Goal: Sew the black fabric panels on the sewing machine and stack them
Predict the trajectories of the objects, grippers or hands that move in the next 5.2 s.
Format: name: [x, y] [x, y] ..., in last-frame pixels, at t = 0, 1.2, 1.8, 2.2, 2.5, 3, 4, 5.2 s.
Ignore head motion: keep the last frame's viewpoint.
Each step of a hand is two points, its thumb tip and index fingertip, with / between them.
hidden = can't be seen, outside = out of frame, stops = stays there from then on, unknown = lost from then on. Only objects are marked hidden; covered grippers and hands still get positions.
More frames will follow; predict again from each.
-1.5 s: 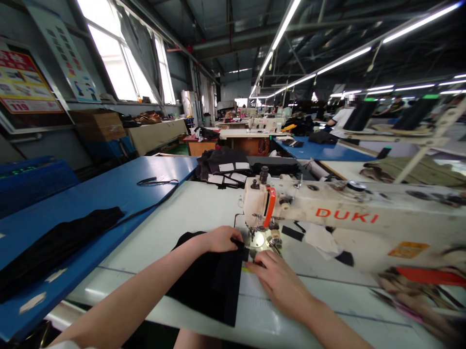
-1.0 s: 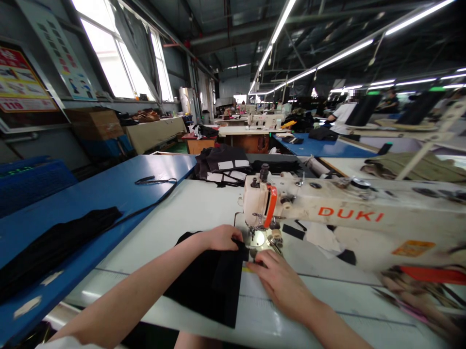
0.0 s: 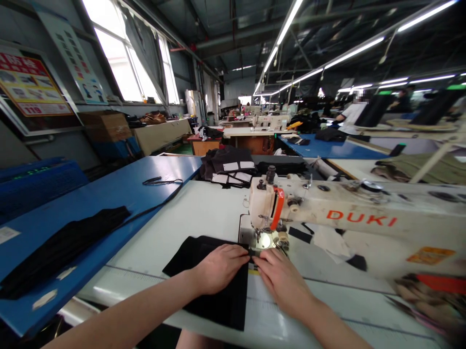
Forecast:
large black fabric panel: [213, 281] [219, 270] [220, 270] [221, 268] [222, 266] [224, 262] [225, 252] [208, 281]
left hand: [242, 265]/[253, 261] [246, 257]/[257, 252] stops
right hand: [261, 267]/[254, 266] [268, 264]/[259, 261] [269, 264]/[261, 263] [266, 258]/[260, 253] [266, 255]/[261, 252] [266, 252]/[261, 246] [269, 252]/[262, 249] [256, 286]/[245, 274]

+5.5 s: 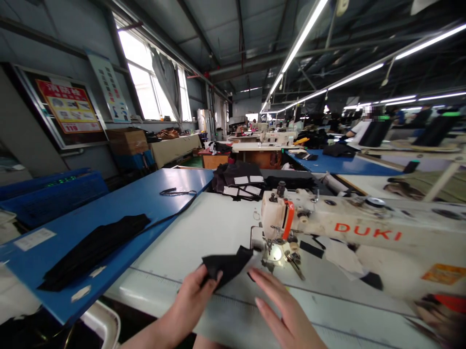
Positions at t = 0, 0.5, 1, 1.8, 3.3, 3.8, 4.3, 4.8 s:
large black fabric panel: [226, 267] [219, 290] [225, 297] [205, 244] [210, 272] stops
left hand: [219, 277]/[227, 271] [201, 262]/[201, 256] [235, 295]/[245, 263] [222, 264]/[226, 270] [222, 296]/[231, 292] stops
right hand: [261, 297]/[252, 271] [247, 288]/[239, 270] [258, 309]/[233, 277] [278, 272]/[264, 257] [313, 239]/[306, 236] [327, 253]/[319, 246] [334, 268]/[329, 253] [343, 263]/[333, 254]

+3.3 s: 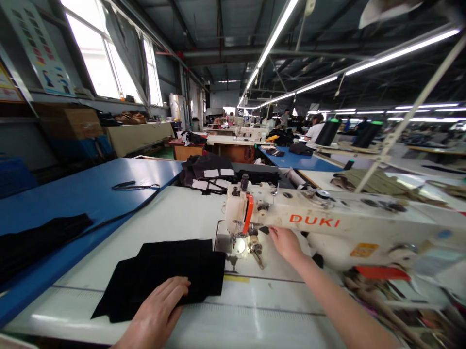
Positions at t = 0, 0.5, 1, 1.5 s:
bunch of white and black fabric patches: [304, 246] [292, 242] [293, 247] [296, 247]
right hand: [273, 228]/[268, 226] [284, 240]/[278, 235] [288, 254]/[286, 240] [296, 248]/[288, 240]

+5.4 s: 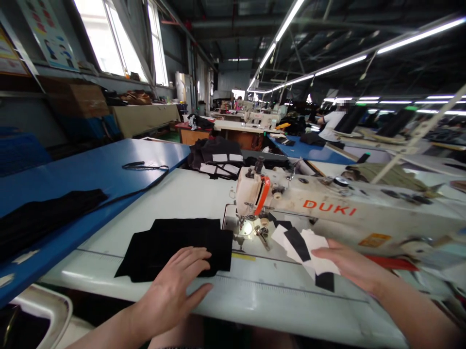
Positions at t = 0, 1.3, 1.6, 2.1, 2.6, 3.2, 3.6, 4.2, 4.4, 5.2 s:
large black fabric panel: [177, 248] [177, 248] [177, 248] [179, 247] [182, 235] [199, 238] [208, 225] [217, 221] stops
small black fabric strip: hidden [241, 303] [242, 297] [246, 265] [231, 263] [244, 263] [244, 263] [237, 257] [236, 256] [239, 235]
left hand: [209, 279]/[213, 269] [235, 304]/[229, 287] [228, 292]/[225, 289] [197, 272]/[212, 259] [201, 228]/[200, 234] [213, 260]/[224, 257] [228, 246]/[234, 244] [239, 232]/[242, 236] [239, 227]/[235, 235] [238, 225]/[231, 232]

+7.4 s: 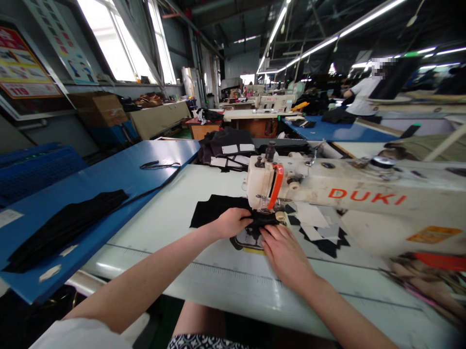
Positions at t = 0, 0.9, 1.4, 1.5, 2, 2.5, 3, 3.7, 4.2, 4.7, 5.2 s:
left hand: [252, 220]/[250, 226] [250, 237]/[256, 236] [252, 238]/[256, 234] [253, 237]/[257, 234] [254, 235]/[258, 232] [254, 235]/[258, 233] [255, 236]/[258, 232] [254, 236]/[258, 233] [254, 235]/[259, 232] [252, 222]/[252, 230] [252, 224]/[254, 229]
right hand: [264, 241]/[259, 231] [282, 237]/[275, 236] [265, 240]/[259, 231] [266, 240]/[260, 231] [266, 238]/[260, 229] [266, 238]/[260, 229] [267, 237]/[259, 229] [267, 238]/[260, 230] [272, 238]/[262, 229] [273, 241]/[262, 233] [269, 239]/[263, 233]

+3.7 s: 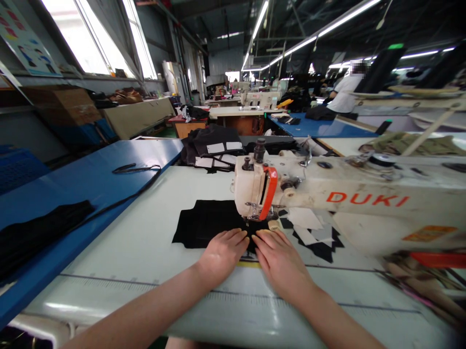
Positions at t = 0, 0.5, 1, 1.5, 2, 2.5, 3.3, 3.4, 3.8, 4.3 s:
left hand: [245, 247]/[249, 241] [244, 245]/[250, 241] [242, 231]/[243, 239] [242, 233]/[245, 238] [243, 233]/[246, 238] [243, 236]/[248, 237] [244, 242]/[251, 241] [243, 243]/[251, 242] [246, 246]/[250, 242] [248, 246]/[245, 247]
right hand: [259, 248]/[251, 238] [265, 248]/[253, 238] [266, 252]/[253, 242] [262, 249]/[255, 242] [260, 250]/[253, 241] [260, 252]/[253, 245] [260, 254]/[255, 252] [260, 253]/[257, 254] [261, 254]/[259, 259] [272, 247]/[264, 248]

